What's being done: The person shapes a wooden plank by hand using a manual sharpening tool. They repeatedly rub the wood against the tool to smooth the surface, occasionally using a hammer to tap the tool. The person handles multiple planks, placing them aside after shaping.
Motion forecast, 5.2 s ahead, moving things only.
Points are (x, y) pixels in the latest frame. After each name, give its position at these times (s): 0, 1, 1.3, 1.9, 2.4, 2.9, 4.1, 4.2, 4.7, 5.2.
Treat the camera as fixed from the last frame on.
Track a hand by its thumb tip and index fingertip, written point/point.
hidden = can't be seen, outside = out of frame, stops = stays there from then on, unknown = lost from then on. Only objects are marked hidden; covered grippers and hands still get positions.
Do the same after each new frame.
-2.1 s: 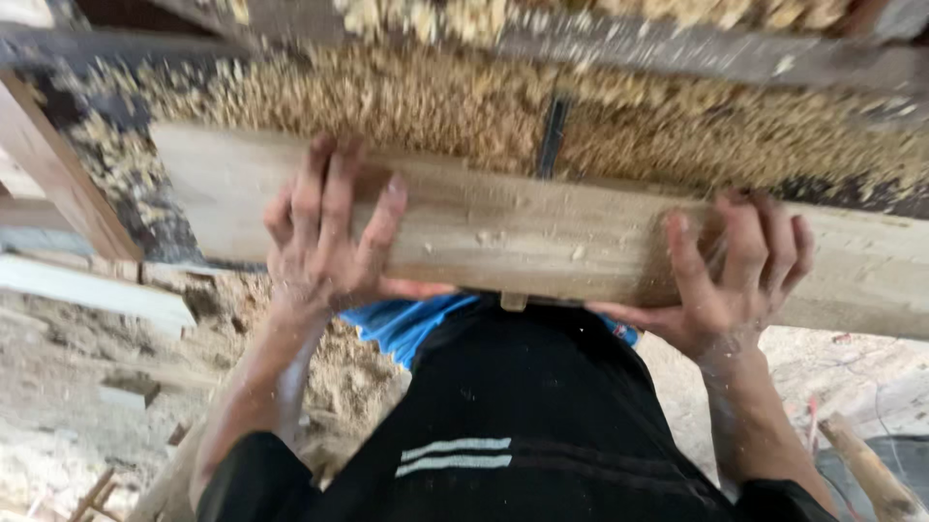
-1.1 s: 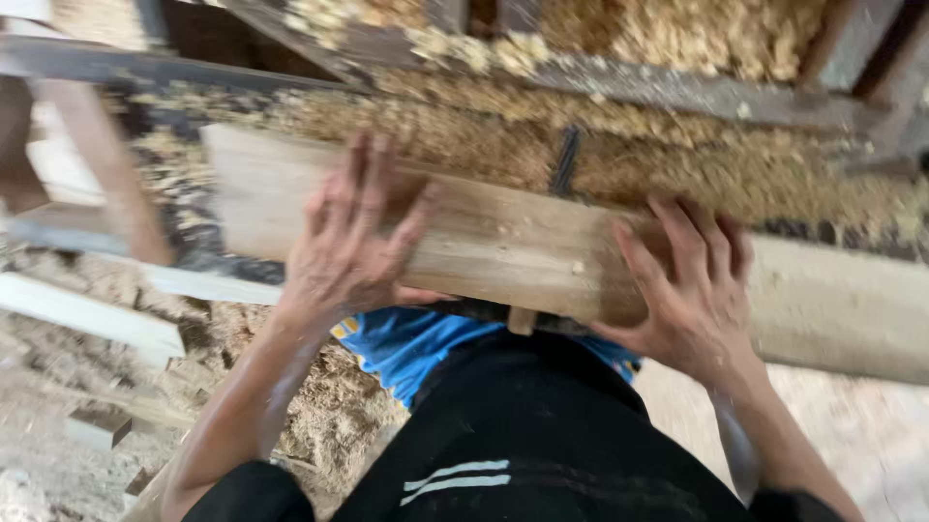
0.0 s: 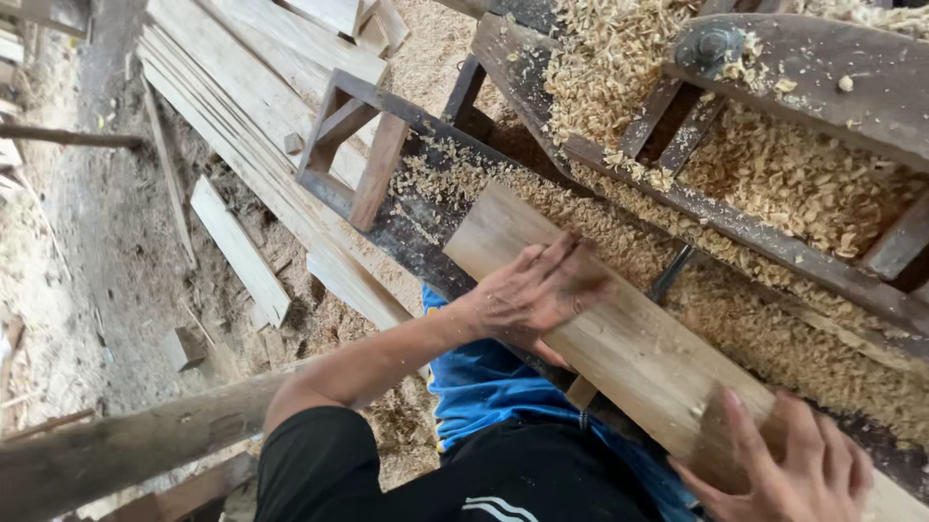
wooden plank with mortise slots: (675, 377) (686, 345) (713, 364) (766, 452) (674, 411) (672, 384) (701, 371) (703, 374) (680, 397) (681, 377)
left hand: (559, 372)/(607, 285) (581, 335)/(617, 270) (584, 360)/(631, 294) (544, 343)/(561, 253) (493, 294)/(486, 271) (514, 289)/(502, 266) (535, 253)/(518, 228) (548, 252)/(528, 216) (533, 292)/(517, 256) (537, 287)/(516, 251)
right hand: (685, 473)/(726, 396) (673, 421)/(727, 358) (686, 437)/(751, 365) (669, 472)/(719, 389) (616, 476)/(699, 411) (632, 462)/(715, 408) (661, 432)/(742, 375) (662, 419)/(747, 358) (648, 459)/(721, 404) (650, 459)/(722, 401)

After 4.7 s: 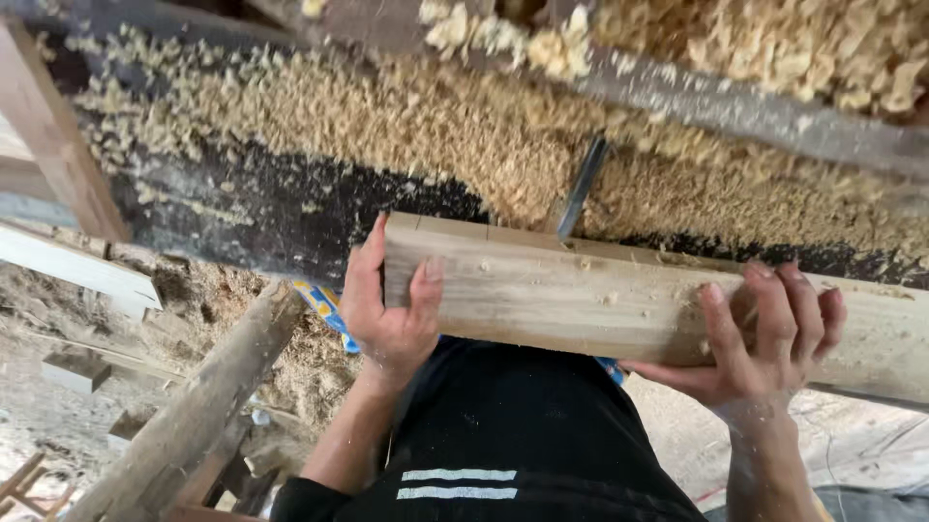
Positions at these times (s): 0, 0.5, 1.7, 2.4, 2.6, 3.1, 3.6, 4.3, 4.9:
wooden plank with mortise slots: (660, 309) (654, 280) (661, 278) (648, 301) (649, 313) (657, 280) (649, 273) (655, 311) (654, 286)
left hand: (428, 253)/(379, 210) (429, 235)/(376, 195) (441, 241)/(393, 201) (426, 243)/(382, 206) (437, 260)/(389, 213) (442, 252)/(398, 213) (440, 244)/(396, 199) (448, 269)/(404, 229) (447, 248)/(404, 207)
right hand: (632, 357)/(702, 276) (635, 359)/(705, 275) (638, 353)/(715, 270) (641, 367)/(717, 286) (636, 379)/(716, 297) (650, 359)/(719, 278) (654, 357)/(722, 270) (649, 371)/(719, 296) (654, 364)/(721, 275)

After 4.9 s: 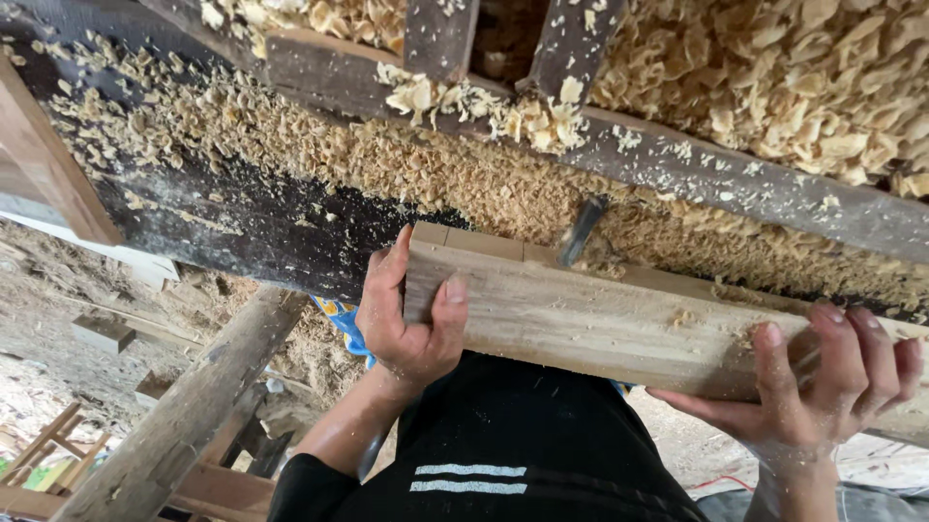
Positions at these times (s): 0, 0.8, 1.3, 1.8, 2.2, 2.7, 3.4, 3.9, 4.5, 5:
wooden plank with mortise slots: (675, 331) (676, 365) (674, 339) (676, 354) (678, 367) (680, 351) (688, 385) (677, 358) (688, 338) (788, 436)
left hand: (448, 275)/(401, 230) (458, 308)/(410, 272) (460, 288)/(414, 252) (466, 302)/(410, 255) (471, 317)/(418, 279) (480, 303)/(426, 272) (476, 315)/(419, 272) (486, 317)/(429, 284) (479, 302)/(431, 255) (585, 351)/(465, 242)
right hand: (665, 394)/(752, 317) (665, 406)/(753, 338) (668, 397)/(763, 324) (669, 406)/(774, 349) (679, 408)/(764, 343) (680, 404)/(776, 336) (688, 411)/(776, 344) (690, 403)/(788, 344) (714, 406)/(814, 341) (692, 447)/(848, 373)

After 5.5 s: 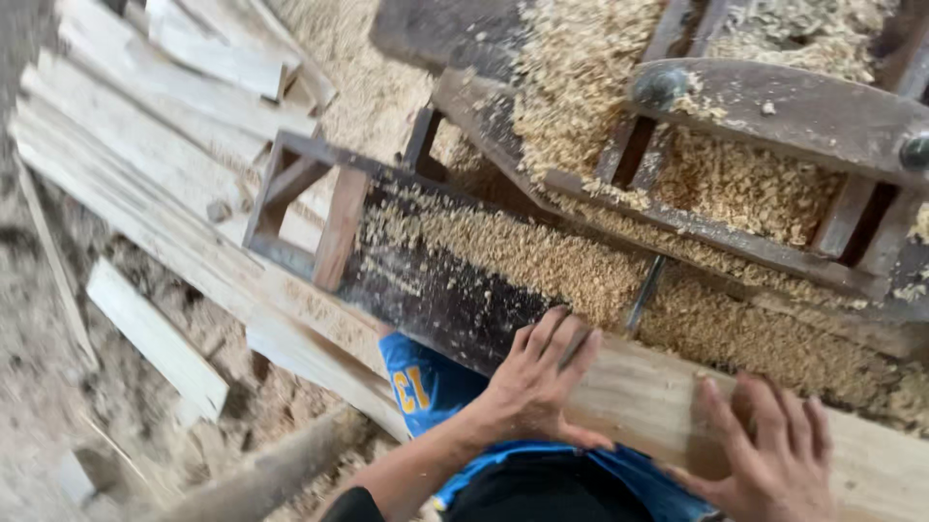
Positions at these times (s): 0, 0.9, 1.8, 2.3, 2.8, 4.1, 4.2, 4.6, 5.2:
wooden plank with mortise slots: (740, 428) (716, 413) (714, 417) (735, 433) (718, 419) (709, 411) (705, 414) (684, 390) (716, 413)
left hand: (617, 421)/(605, 303) (595, 411)/(583, 319) (591, 424)/(579, 330) (607, 393)/(595, 296) (580, 416)/(575, 326) (589, 397)/(605, 312) (589, 390)/(602, 312) (587, 369)/(593, 303) (578, 386)/(577, 306)
right hand: (656, 462)/(710, 369) (643, 434)/(695, 364) (645, 443)/(693, 380) (636, 423)/(677, 362) (636, 439)/(685, 369) (644, 427)/(689, 372) (652, 425)/(692, 375) (643, 425)/(681, 350) (623, 413)/(662, 350)

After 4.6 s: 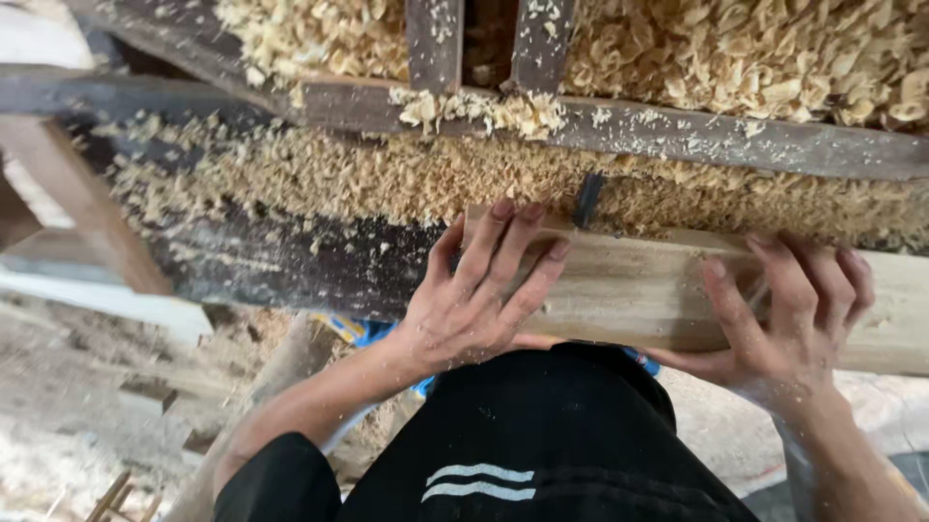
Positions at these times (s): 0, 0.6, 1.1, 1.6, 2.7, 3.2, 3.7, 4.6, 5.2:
wooden plank with mortise slots: (697, 293) (740, 305) (714, 272) (723, 264) outside outside outside outside outside
plain pale wooden plank: hidden hidden hidden hidden hidden (317, 301) (317, 301) (317, 301) (319, 272)
left hand: (567, 323)/(564, 236) (558, 355)/(540, 261) (556, 345)/(551, 255) (567, 328)/(569, 241) (450, 437)/(408, 429) (291, 490)/outside outside (380, 291)/(392, 295) (416, 254)/(401, 294)
right hand: (642, 349)/(701, 261) (617, 349)/(675, 275) (634, 329)/(687, 250) (658, 340)/(710, 242) (689, 489)/(810, 473) outside/(758, 519) (602, 514)/(640, 490) (248, 321)/(235, 300) (314, 336)/(299, 333)

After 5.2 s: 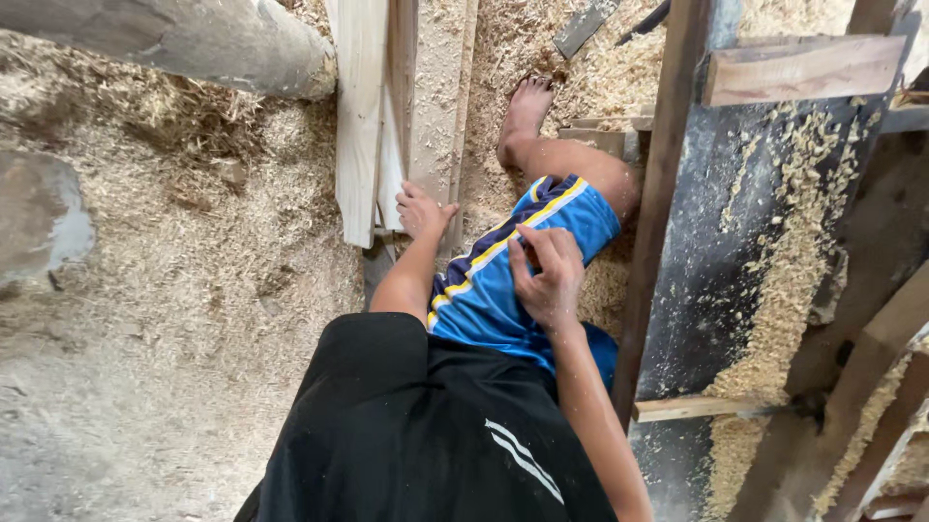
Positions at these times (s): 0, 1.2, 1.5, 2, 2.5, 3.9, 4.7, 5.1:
plain pale wooden plank: (438, 87) (519, 157) (543, 221) (803, 457) (913, 460) hidden hidden outside
left hand: (457, 196)/(395, 171) (525, 212)/(534, 225) (554, 226)/(552, 255) (710, 282)/(711, 275) (793, 376)/(759, 350) outside outside outside
right hand: (512, 237)/(519, 224) (492, 276)/(530, 249) (558, 291)/(571, 267) outside outside (649, 496)/(663, 501) (614, 437)/(625, 438) (628, 425)/(640, 425)

